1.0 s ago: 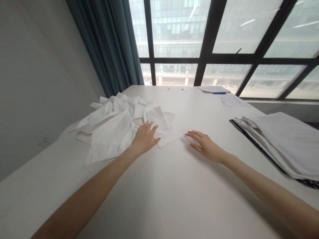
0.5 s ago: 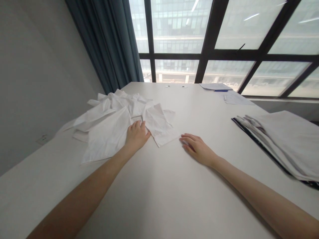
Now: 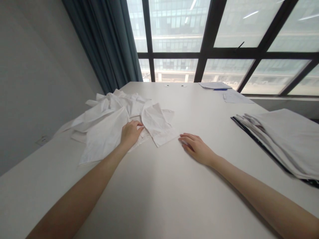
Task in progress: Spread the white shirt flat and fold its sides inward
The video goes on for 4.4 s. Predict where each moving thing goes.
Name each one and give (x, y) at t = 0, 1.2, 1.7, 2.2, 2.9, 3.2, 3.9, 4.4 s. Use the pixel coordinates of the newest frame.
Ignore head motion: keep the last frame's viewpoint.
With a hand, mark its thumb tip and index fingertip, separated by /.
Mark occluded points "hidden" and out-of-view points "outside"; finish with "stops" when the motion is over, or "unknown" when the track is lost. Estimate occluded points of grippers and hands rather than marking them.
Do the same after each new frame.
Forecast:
white button-up shirt: (125, 124) (136, 137) (143, 135) (152, 140) (149, 143) (147, 144) (148, 144) (151, 145)
left hand: (142, 127)/(142, 127) (155, 128)/(156, 131) (126, 122)/(126, 121) (132, 118)/(133, 122) (127, 117)/(129, 123) (134, 122)/(133, 124) (136, 121)/(135, 111) (141, 108)/(148, 106)
right hand: (184, 145)/(178, 141) (184, 144)/(181, 137) (228, 114)/(225, 113) (262, 113)/(263, 112) (191, 138)/(186, 137) (179, 159)/(173, 164) (177, 164)/(171, 168) (184, 148)/(176, 149)

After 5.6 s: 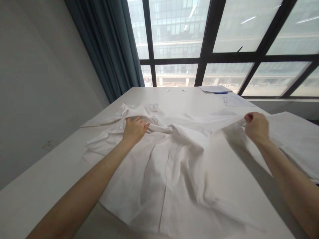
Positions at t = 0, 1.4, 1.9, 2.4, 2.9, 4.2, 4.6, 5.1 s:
white button-up shirt: (168, 159) (171, 149) (173, 148) (174, 146) (173, 147) (178, 140) (178, 140) (178, 144)
left hand: (149, 123)/(148, 124) (127, 112)/(130, 105) (146, 112)/(147, 106) (149, 118)/(148, 115) (147, 117)/(146, 113) (140, 126)/(143, 119) (135, 147)/(138, 137) (131, 146)/(137, 141)
right hand: (244, 118)/(240, 118) (204, 108)/(204, 108) (196, 119)/(195, 116) (189, 119)/(187, 115) (190, 118)/(188, 114) (205, 133)/(199, 128) (190, 195)/(180, 184) (203, 190)/(193, 189)

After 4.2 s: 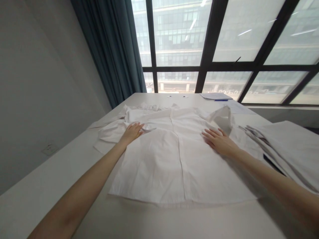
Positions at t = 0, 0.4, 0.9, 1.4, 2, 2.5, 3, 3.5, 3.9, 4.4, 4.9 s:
white button-up shirt: (179, 147) (179, 148) (181, 152) (179, 153) (179, 155) (179, 157) (179, 157) (177, 159) stops
left hand: (142, 132)/(144, 126) (136, 155)/(138, 144) (132, 154)/(138, 148) (126, 154)/(133, 153) (125, 179)/(134, 175) (113, 204)/(117, 204) (155, 199)/(164, 180) (147, 227)/(163, 193) outside/(154, 204) (169, 157)/(174, 149) (161, 154)/(163, 144)
right hand: (207, 142)/(200, 135) (192, 208)/(182, 195) (206, 203)/(196, 202) (204, 204)/(197, 206) (199, 237)/(185, 214) (198, 223)/(190, 226) (195, 211)/(180, 190) (199, 211)/(183, 191) (230, 194)/(220, 172) (193, 158)/(187, 151) (208, 150)/(205, 141)

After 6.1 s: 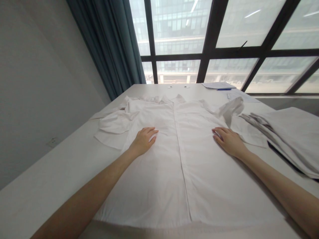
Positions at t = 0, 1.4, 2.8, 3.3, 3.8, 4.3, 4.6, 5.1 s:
left hand: (155, 137)/(158, 132) (157, 138)/(160, 132) (173, 161)/(182, 149) (173, 161)/(181, 148) unknown
right hand: (214, 135)/(212, 131) (215, 136)/(212, 131) (196, 170)/(182, 161) (192, 172)/(179, 165) (192, 175)/(181, 170) (192, 175)/(181, 171) (192, 178)/(182, 176) (193, 181)/(180, 179)

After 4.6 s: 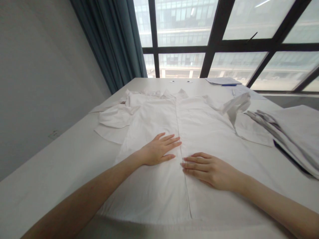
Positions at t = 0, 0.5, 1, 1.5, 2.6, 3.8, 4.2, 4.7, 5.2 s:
left hand: (174, 156)/(181, 144) (174, 155)/(181, 143) (174, 155)/(181, 143) (172, 160)/(182, 148) (173, 127)/(174, 120) unknown
right hand: (194, 175)/(183, 172) (195, 179)/(182, 176) (210, 224)/(187, 206) (213, 156)/(204, 146) (201, 126)/(199, 119) (203, 125)/(200, 120) (203, 124)/(200, 121) (201, 126)/(196, 123) (201, 126)/(195, 123)

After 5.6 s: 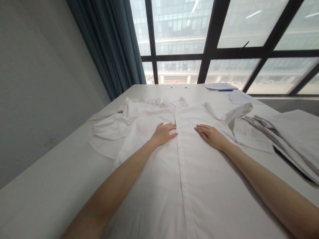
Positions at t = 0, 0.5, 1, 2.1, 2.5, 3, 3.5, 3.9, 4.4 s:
left hand: (177, 133)/(178, 129) (174, 130)/(178, 126) (174, 132)/(179, 130) (174, 132)/(180, 129) (170, 123)/(174, 119) (172, 124)/(176, 119) (169, 112)/(174, 121) (170, 131)/(171, 126) (165, 126)/(164, 123)
right hand: (200, 132)/(194, 130) (200, 132)/(194, 130) (200, 132)/(194, 130) (248, 118)/(246, 116) (205, 128)/(200, 128) (207, 127)/(208, 125) (197, 131)/(189, 119) (201, 132)/(196, 132) (220, 127)/(216, 121)

